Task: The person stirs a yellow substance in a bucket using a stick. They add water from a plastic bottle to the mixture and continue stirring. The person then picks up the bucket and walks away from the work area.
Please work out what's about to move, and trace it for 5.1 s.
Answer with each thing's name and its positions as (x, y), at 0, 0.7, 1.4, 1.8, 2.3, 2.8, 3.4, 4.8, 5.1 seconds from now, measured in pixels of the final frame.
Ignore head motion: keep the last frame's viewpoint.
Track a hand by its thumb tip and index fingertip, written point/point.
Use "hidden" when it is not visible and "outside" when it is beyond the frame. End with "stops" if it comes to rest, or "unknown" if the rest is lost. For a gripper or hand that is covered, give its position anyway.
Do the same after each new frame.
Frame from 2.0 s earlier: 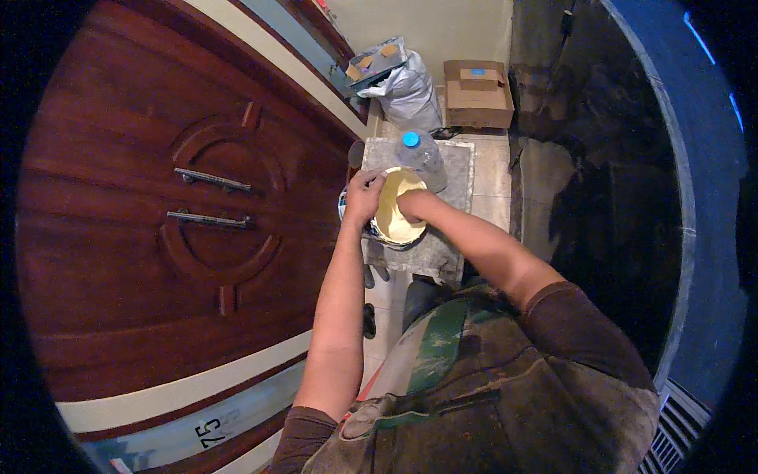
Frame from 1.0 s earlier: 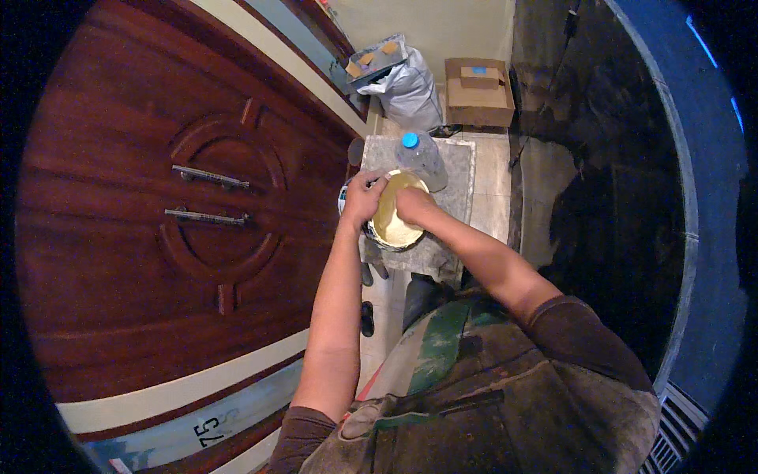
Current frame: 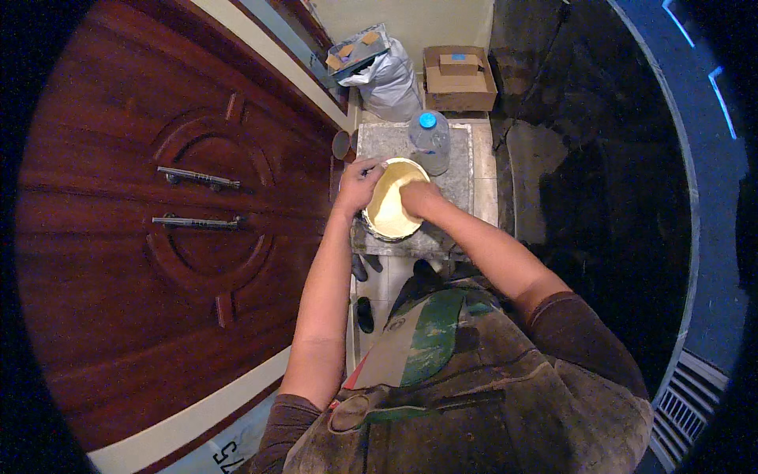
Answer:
thin stirring stick: hidden (399, 187) (403, 201) (417, 196) (415, 191) (415, 200) (416, 199) (400, 202) (398, 205)
right hand: (410, 204)/(409, 199) (412, 195)/(412, 191) (416, 205)/(421, 200) (429, 200)/(438, 196) (431, 199)/(438, 197) (435, 212)/(438, 212) (439, 216)/(442, 217) (410, 205)/(410, 201) (410, 203)/(413, 202)

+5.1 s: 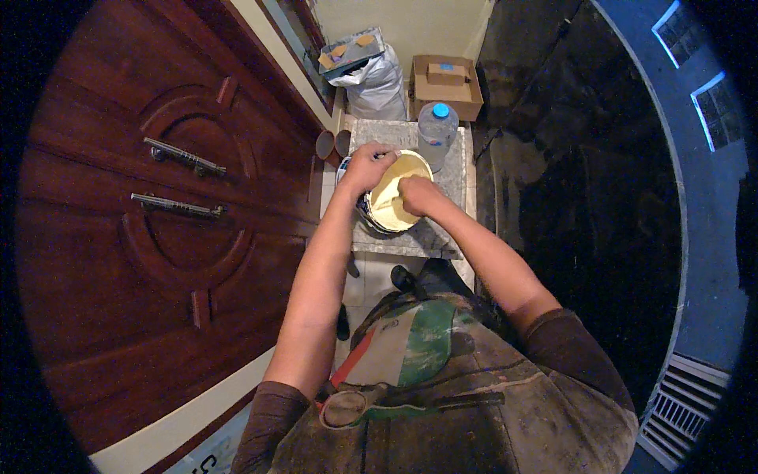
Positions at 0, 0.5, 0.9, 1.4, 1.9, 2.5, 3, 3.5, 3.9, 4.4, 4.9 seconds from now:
thin stirring stick: (394, 199) (401, 180) (402, 191) (404, 183) (411, 182) (397, 199) (393, 201) (390, 203) stops
right hand: (407, 197)/(409, 196) (412, 194)/(413, 190) (414, 189)/(415, 185) (411, 195)/(410, 190) (421, 190)/(425, 187) (409, 197)/(408, 192) (399, 196)/(398, 191) (397, 183)/(397, 183) (396, 189)/(397, 191) (400, 198)/(398, 198) (400, 201)/(401, 201)

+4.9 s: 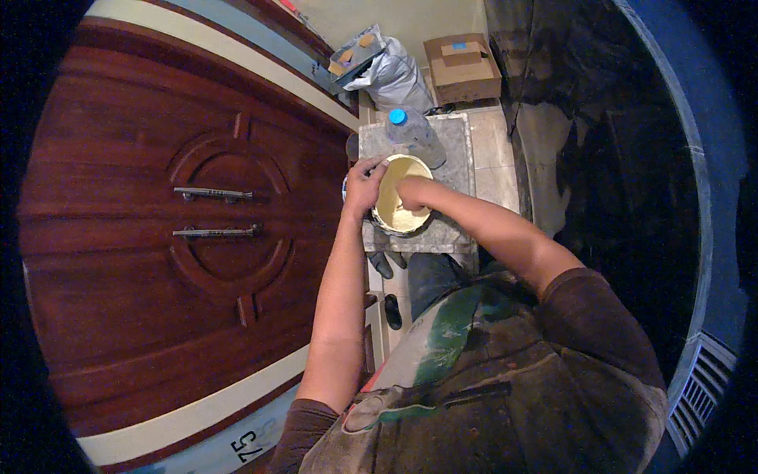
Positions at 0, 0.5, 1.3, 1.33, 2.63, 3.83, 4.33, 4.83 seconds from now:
thin stirring stick: (399, 207) (399, 208) hidden hidden (402, 204) (409, 186) (406, 177) (414, 174)
right hand: (409, 201)/(411, 201) (410, 204)/(414, 202) (403, 193)/(403, 190) (404, 191)/(405, 188) (416, 195)/(416, 191) (418, 191)/(420, 187) (417, 189)/(419, 185) (424, 179)/(426, 177)

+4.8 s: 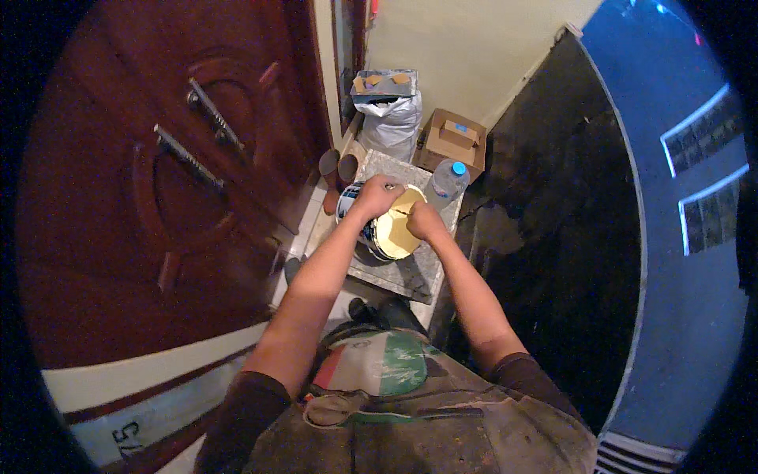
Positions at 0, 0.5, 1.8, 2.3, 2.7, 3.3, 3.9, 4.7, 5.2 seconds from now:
bucket of yellow paint: (393, 225) (400, 227) (391, 240) stops
thin stirring stick: (403, 213) (409, 214) (397, 257) (395, 265) hidden hidden hidden hidden hidden
left hand: (404, 188)/(397, 183) (406, 191)/(401, 186) (402, 215)/(401, 207) (413, 220)/(408, 212) (416, 222)/(414, 212) (410, 214)/(407, 207) stops
right hand: (410, 222)/(411, 220) (410, 218)/(414, 214) (407, 278)/(411, 278) (409, 279)/(411, 277) (396, 246)/(397, 244) (396, 247)/(396, 243) (391, 238)/(391, 233) (391, 231)/(392, 228) (388, 232)/(388, 230)

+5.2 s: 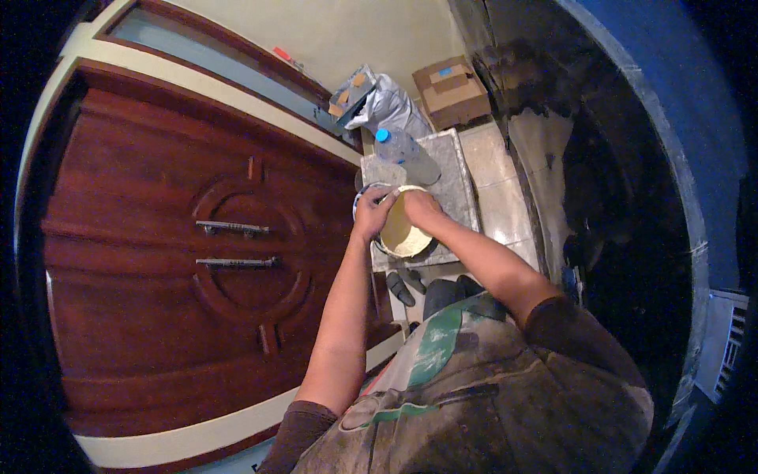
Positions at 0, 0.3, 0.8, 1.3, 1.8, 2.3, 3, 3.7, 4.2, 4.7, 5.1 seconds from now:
thin stirring stick: hidden hidden hidden hidden (397, 236) hidden hidden hidden hidden (420, 225) (419, 233)
left hand: (396, 194)/(394, 189) (396, 195)/(395, 190) (398, 192)/(396, 189) (393, 191)/(390, 188) (394, 191)/(392, 187) (394, 191)/(394, 188) (391, 197)/(390, 192) (380, 202)/(380, 196) (395, 196)/(394, 190) (382, 191)/(380, 189) (384, 191)/(383, 187)
right hand: (406, 216)/(408, 214) (407, 216)/(408, 213) (411, 220)/(412, 218) (411, 225)/(410, 221) (407, 233)/(408, 232) (409, 225)/(410, 222) (398, 233)/(400, 235) (399, 236)/(399, 237) (410, 226)/(412, 224) (436, 230)/(436, 229) (441, 252)/(446, 253)

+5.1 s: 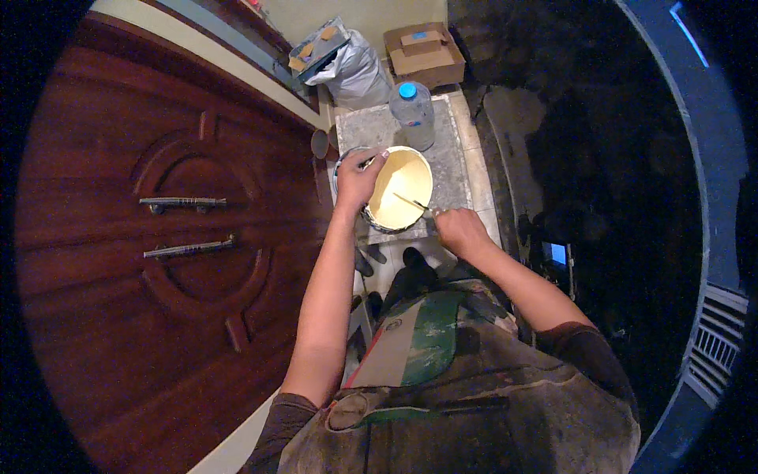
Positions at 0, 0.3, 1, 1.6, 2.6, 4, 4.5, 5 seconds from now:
thin stirring stick: (418, 205) (426, 211) (402, 197) (420, 189) (394, 187) (377, 166) (415, 192) (423, 187)
right hand: (445, 227)/(448, 228) (446, 232)/(448, 233) (416, 203)/(417, 200) (432, 200)/(442, 197) (412, 179)/(425, 173) (369, 148)/(395, 134) (423, 186)/(443, 188) (410, 139)/(424, 96)

